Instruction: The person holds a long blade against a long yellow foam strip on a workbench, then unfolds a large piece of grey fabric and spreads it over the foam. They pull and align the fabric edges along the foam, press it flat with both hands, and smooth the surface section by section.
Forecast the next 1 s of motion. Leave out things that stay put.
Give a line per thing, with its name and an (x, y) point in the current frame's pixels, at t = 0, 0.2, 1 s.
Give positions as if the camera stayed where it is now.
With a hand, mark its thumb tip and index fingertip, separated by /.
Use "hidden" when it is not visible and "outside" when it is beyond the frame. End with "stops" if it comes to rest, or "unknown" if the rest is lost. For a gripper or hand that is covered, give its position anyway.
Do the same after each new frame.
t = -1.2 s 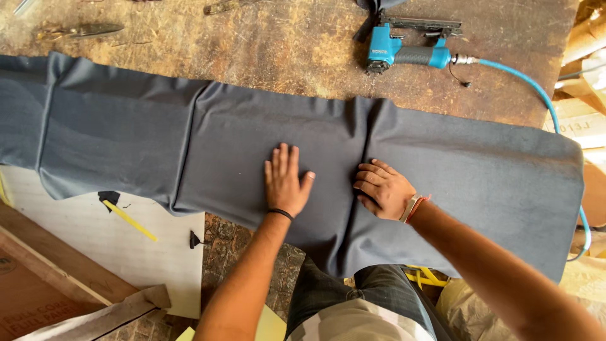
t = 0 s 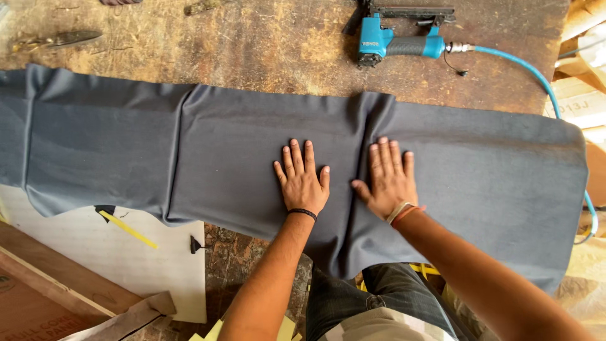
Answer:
left hand: (326, 168)/(305, 142) (329, 171)/(307, 145) (332, 189)/(327, 158)
right hand: (354, 179)/(376, 142) (339, 157)/(360, 120) (330, 243)/(351, 207)

